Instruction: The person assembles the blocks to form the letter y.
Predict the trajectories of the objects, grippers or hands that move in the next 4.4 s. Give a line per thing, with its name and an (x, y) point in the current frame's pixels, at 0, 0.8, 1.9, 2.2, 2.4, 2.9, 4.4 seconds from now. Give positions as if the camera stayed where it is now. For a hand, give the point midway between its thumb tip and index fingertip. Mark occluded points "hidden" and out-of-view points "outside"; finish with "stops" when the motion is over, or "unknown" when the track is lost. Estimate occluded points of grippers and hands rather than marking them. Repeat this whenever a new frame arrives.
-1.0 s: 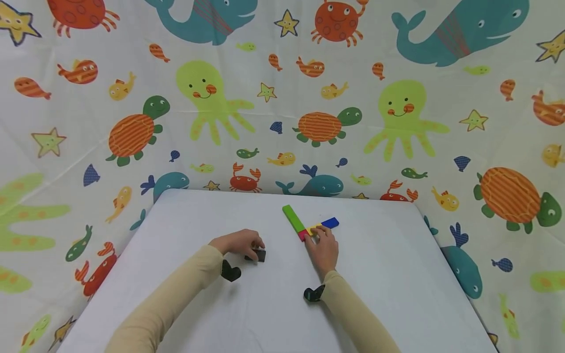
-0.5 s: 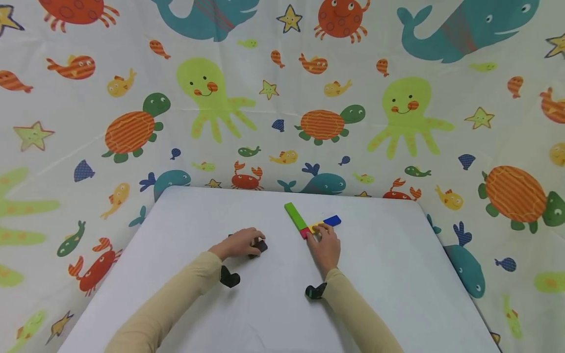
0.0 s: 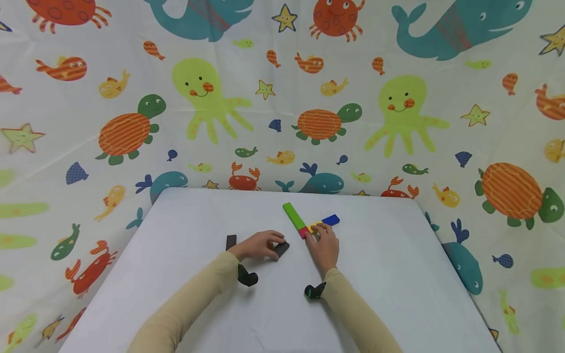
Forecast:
dark rectangular block: (280, 250) (287, 245) (297, 235) (298, 234) (299, 234) hidden (299, 235)
left hand: (277, 251) (281, 248) (292, 237) stops

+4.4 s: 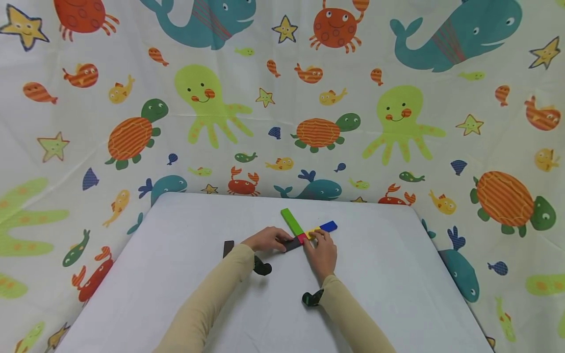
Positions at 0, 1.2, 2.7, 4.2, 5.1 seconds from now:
dark rectangular block: (228, 247) (228, 247) (226, 250) (243, 257) (247, 262)
left hand: (284, 246) (281, 248) (224, 252) (238, 260) (242, 263)

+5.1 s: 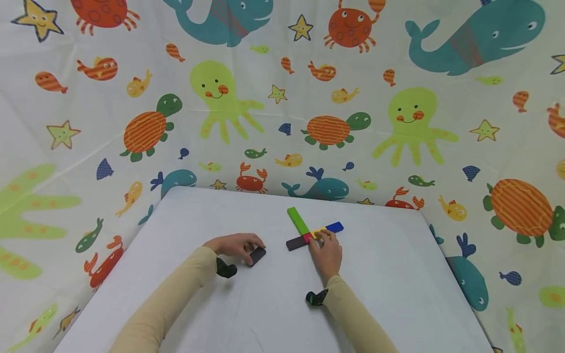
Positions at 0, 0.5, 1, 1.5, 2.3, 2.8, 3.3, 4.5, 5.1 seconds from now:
dark rectangular block: (256, 256) (263, 255) (271, 254) (276, 251) (278, 249) stops
left hand: (253, 257) (260, 256) (271, 255) (272, 252) stops

